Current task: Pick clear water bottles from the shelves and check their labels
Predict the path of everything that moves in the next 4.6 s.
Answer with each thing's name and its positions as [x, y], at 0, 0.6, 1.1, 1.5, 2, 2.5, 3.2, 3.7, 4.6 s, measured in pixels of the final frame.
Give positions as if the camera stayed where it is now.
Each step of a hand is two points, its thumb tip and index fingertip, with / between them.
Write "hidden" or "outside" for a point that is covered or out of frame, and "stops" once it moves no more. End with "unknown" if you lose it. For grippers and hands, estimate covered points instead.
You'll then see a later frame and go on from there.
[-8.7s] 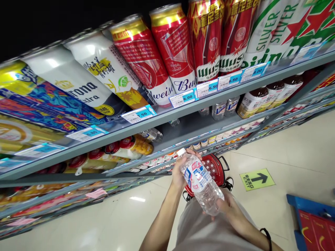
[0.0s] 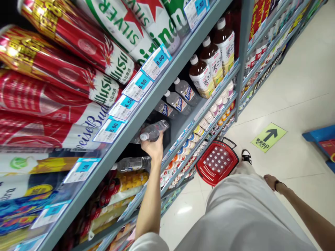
clear water bottle with pink and light blue label: [154, 131] [191, 166] [199, 166] [202, 164] [208, 161] [205, 158] [206, 157] [209, 161] [213, 160]
left hand: [162, 130]/[145, 128] [178, 156]/[182, 157] [190, 161]/[184, 148] [198, 165]/[188, 147] [199, 159]/[195, 142] [186, 151]/[194, 143] [185, 153]/[189, 145] [190, 154]/[192, 143] [192, 153]/[193, 148]

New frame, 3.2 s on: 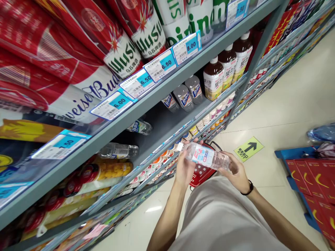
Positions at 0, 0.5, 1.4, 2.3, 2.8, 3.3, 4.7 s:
clear water bottle with pink and light blue label: [205, 156] [206, 161] [208, 161] [198, 169] [201, 170] [199, 171] [202, 166]
left hand: [185, 149]/[189, 142] [190, 150]/[192, 141] [191, 151]/[191, 146] [181, 151]/[188, 146] [177, 154]/[185, 145] [177, 154]/[185, 148] [186, 156]/[192, 151]
right hand: [218, 168]/[221, 153] [224, 160]/[216, 181] [222, 157]/[220, 185] [212, 176]/[212, 176] [208, 183]/[217, 169] [216, 182]/[217, 174] [218, 160]/[215, 182]

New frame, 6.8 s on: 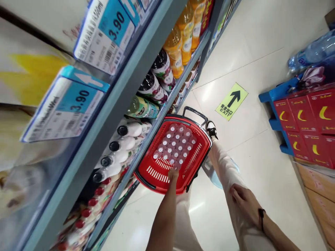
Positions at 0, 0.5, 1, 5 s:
right hand: [231, 189]/[233, 198] [229, 190]/[231, 196] [262, 234]/[270, 232] outside

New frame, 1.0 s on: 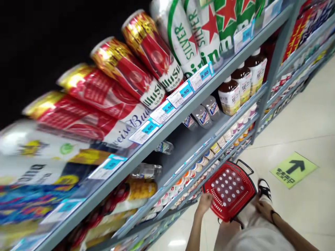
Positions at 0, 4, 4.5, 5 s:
right hand: [254, 205]/[259, 209] [310, 231]/[308, 249] unknown

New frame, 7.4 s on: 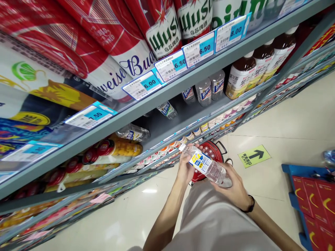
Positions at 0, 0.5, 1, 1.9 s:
left hand: [191, 155]/[192, 143] [186, 152]/[193, 147] [190, 151]/[195, 144] [185, 151]/[192, 148]
right hand: [213, 182]/[216, 164] [219, 177]/[213, 166] [221, 168]/[206, 186] [212, 185]/[214, 166]

